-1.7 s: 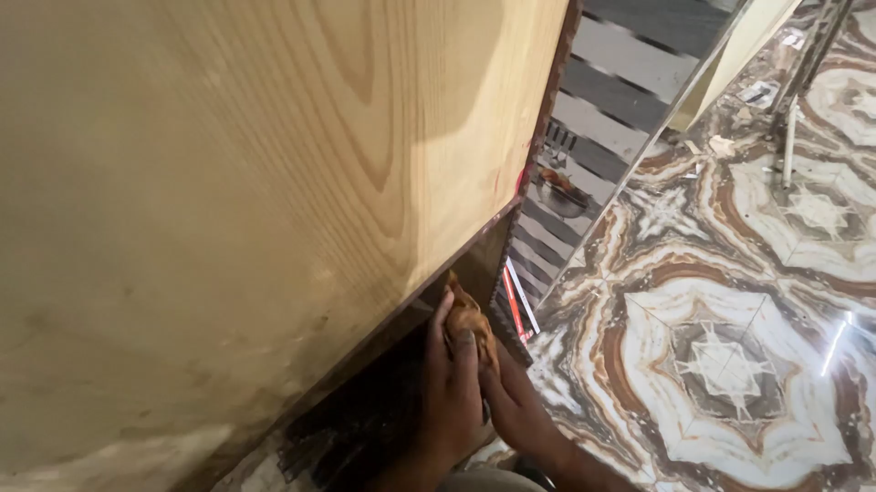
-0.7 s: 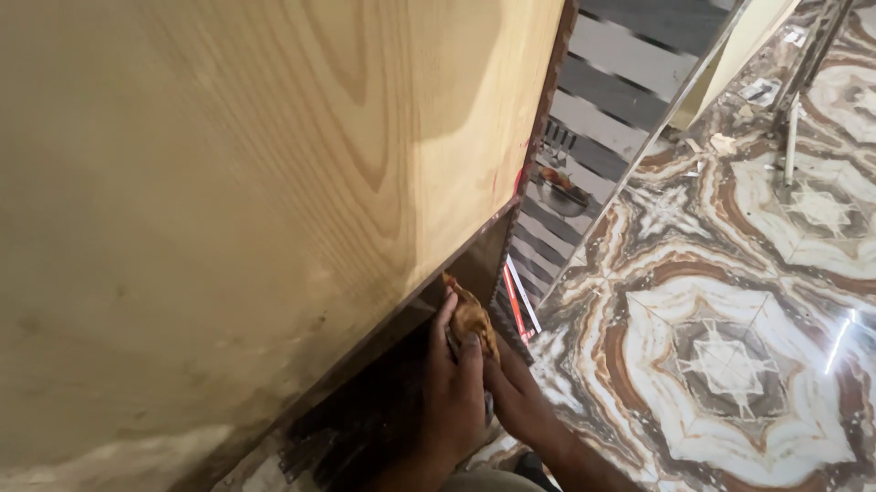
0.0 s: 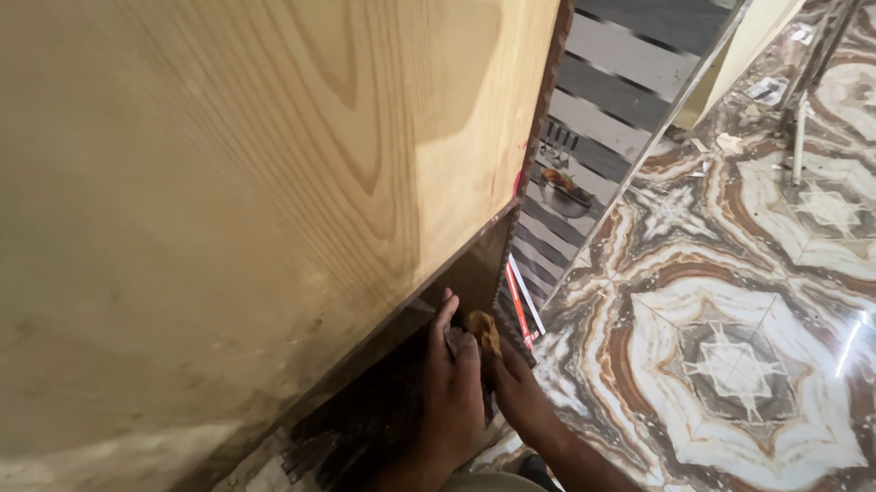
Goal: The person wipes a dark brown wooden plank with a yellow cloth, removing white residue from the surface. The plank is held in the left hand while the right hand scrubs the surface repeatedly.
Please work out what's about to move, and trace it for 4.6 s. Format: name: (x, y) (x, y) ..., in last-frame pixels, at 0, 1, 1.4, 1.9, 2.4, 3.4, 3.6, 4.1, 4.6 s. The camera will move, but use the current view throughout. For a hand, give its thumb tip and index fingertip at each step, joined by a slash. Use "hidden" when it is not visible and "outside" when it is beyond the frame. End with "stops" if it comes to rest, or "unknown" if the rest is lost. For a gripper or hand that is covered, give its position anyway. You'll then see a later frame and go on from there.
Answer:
yellow cloth: (483, 331) (490, 335) (482, 327) (478, 326) (480, 327) (477, 332) (494, 342) (497, 348) (502, 354)
left hand: (462, 337)/(454, 299) (463, 342)/(461, 306) (461, 334)/(459, 299) (457, 340)/(459, 304) (455, 354)/(457, 311) (450, 356)/(454, 314) (452, 366)/(455, 321) stops
right hand: (488, 350)/(480, 327) (490, 348)/(476, 340) (489, 343)/(475, 327) (488, 340)/(472, 333) (488, 335)/(470, 332) (491, 350)/(478, 334) (500, 356)/(485, 355) (501, 361)/(487, 357) (508, 374)/(502, 357)

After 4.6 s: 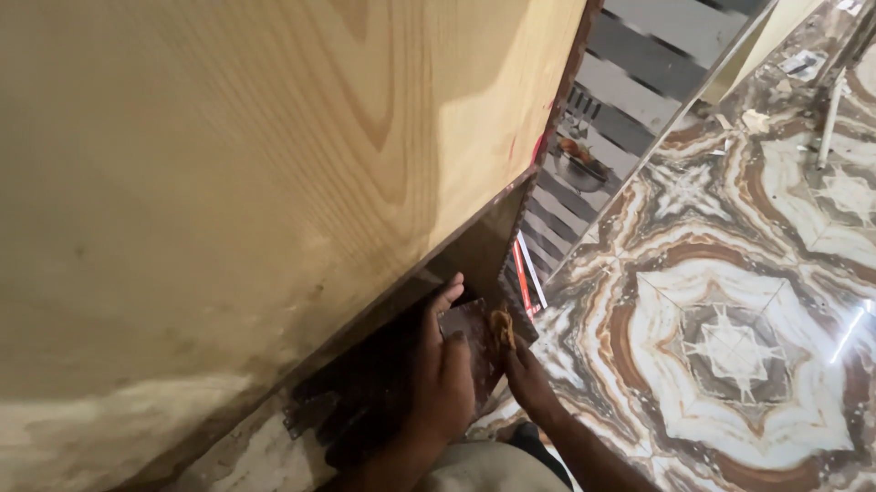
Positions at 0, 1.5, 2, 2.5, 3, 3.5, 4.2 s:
yellow cloth: (502, 328) (507, 328) (495, 326) (474, 312) (472, 305) (476, 310) (463, 326)
dark brown plank with white specks: (478, 353) (481, 355) (473, 354) (477, 364) (482, 359) (491, 369) hidden
left hand: (452, 339)/(457, 289) (459, 344)/(463, 295) (451, 339)/(456, 291) (456, 330)/(456, 287) (459, 319)/(456, 284) (466, 325)/(445, 288) (490, 339)/(447, 287)
right hand: (507, 348)/(502, 331) (503, 340)/(486, 334) (495, 346)/(480, 345) (493, 358)/(473, 337) (485, 345)/(466, 331) (496, 355)/(468, 326) (498, 380)/(469, 353)

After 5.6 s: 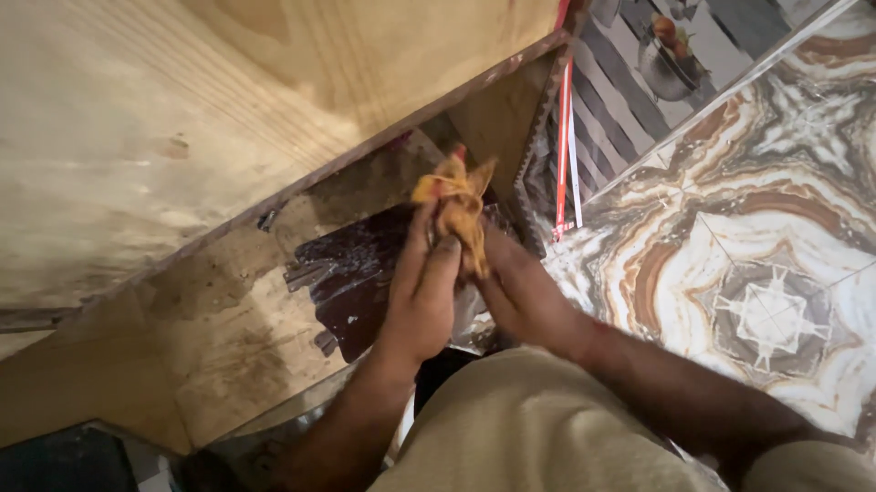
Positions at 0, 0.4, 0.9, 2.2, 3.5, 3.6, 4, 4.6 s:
yellow cloth: (458, 205) (458, 241) (463, 224) (510, 222) (661, 196) (697, 183) (758, 178) (798, 194)
dark brown plank with white specks: (468, 301) (465, 315) (452, 298) (451, 283) (506, 267) (525, 257) (563, 254) (579, 246)
left hand: (451, 236)/(447, 175) (444, 281)/(438, 217) (428, 311)/(430, 248) (417, 313)/(419, 249) (380, 277)/(398, 258) (409, 267)/(429, 259) (435, 250)/(458, 246) (429, 231)/(417, 217)
right hand: (477, 270)/(459, 223) (499, 299)/(470, 255) (485, 282)/(466, 250) (500, 229)/(502, 235) (656, 225)/(656, 202) (688, 214)/(689, 192) (746, 210)/(758, 179) (761, 199)/(784, 191)

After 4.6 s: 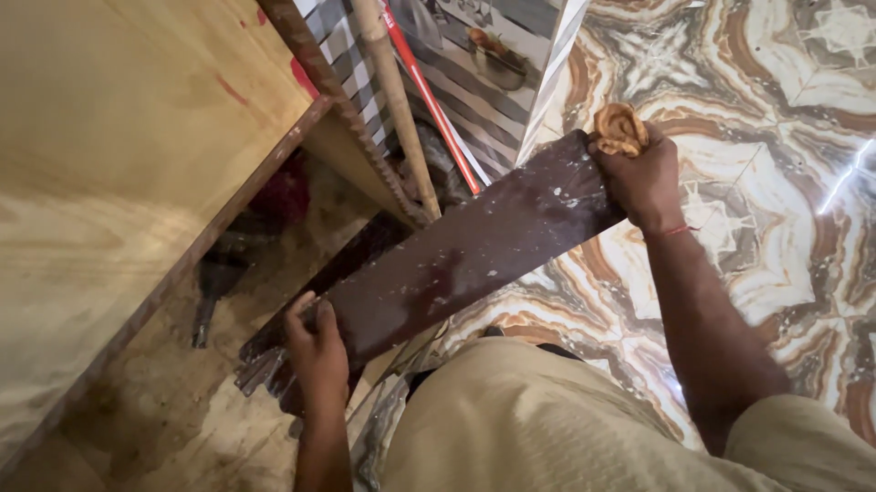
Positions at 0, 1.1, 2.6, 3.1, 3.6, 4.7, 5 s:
yellow cloth: (620, 130) (523, 185) (556, 177) (498, 208) (469, 209) (485, 188) (515, 175)
dark brown plank with white specks: (463, 256) (432, 282) (428, 287) (418, 297) (409, 288) (412, 278) (414, 278)
left hand: (322, 303)/(313, 292) (501, 180)/(482, 181) (485, 193)/(484, 188) (477, 193)/(477, 188) (467, 190)/(470, 187) (468, 182)/(472, 177) (468, 185)/(471, 177)
right hand: (594, 147)/(611, 130) (525, 224)/(510, 195) (553, 214)/(560, 182) (512, 238)/(499, 207) (487, 252)/(469, 235) (486, 237)/(472, 216) (527, 212)/(514, 187)

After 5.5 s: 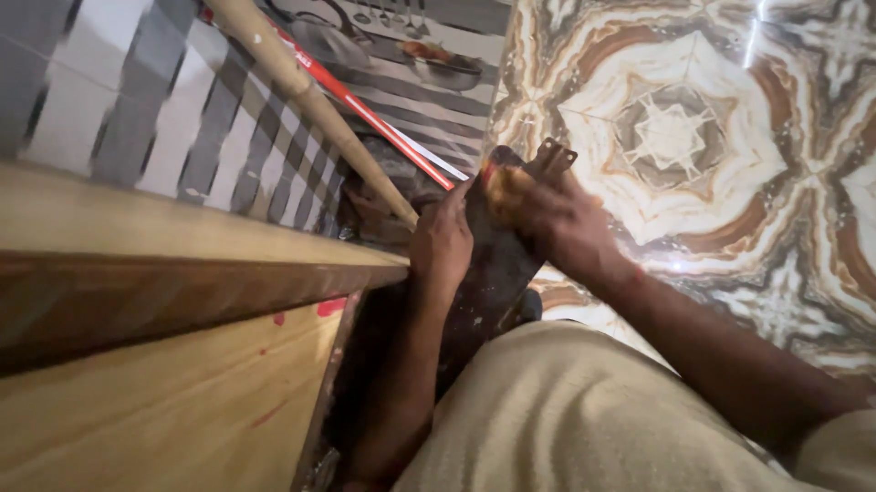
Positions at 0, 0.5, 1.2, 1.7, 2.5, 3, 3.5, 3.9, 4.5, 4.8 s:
yellow cloth: (506, 190) (480, 219) (506, 184) (503, 185) (503, 176) (502, 182) (538, 136) (520, 142) (495, 172) (491, 195)
right hand: (525, 225)/(500, 208) (491, 265)/(472, 252) (521, 223)/(495, 202) (516, 211)/(496, 198) (515, 212)/(488, 195) (521, 219)/(494, 197) (554, 175)/(540, 160) (534, 175)/(516, 159) (507, 205)/(482, 183) (502, 241)/(484, 226)

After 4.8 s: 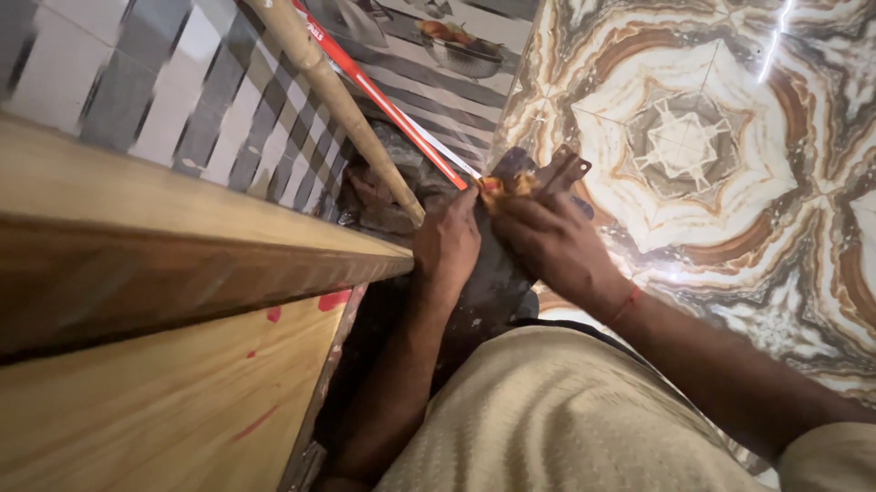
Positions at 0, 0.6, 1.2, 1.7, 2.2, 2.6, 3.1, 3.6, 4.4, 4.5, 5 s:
yellow cloth: (504, 190) (543, 188) (520, 227) (563, 168) (550, 182) (554, 177) (552, 176) (553, 160) (547, 123) (509, 163) (502, 173)
right hand: (511, 238)/(494, 221) (546, 215)/(533, 211) (560, 253)/(529, 251) (581, 200)/(572, 195) (553, 216)/(529, 198) (581, 208)/(564, 203) (568, 208)/(552, 208) (565, 196)/(556, 190) (558, 162)/(548, 149) (530, 208)/(504, 175) (512, 201)/(492, 181)

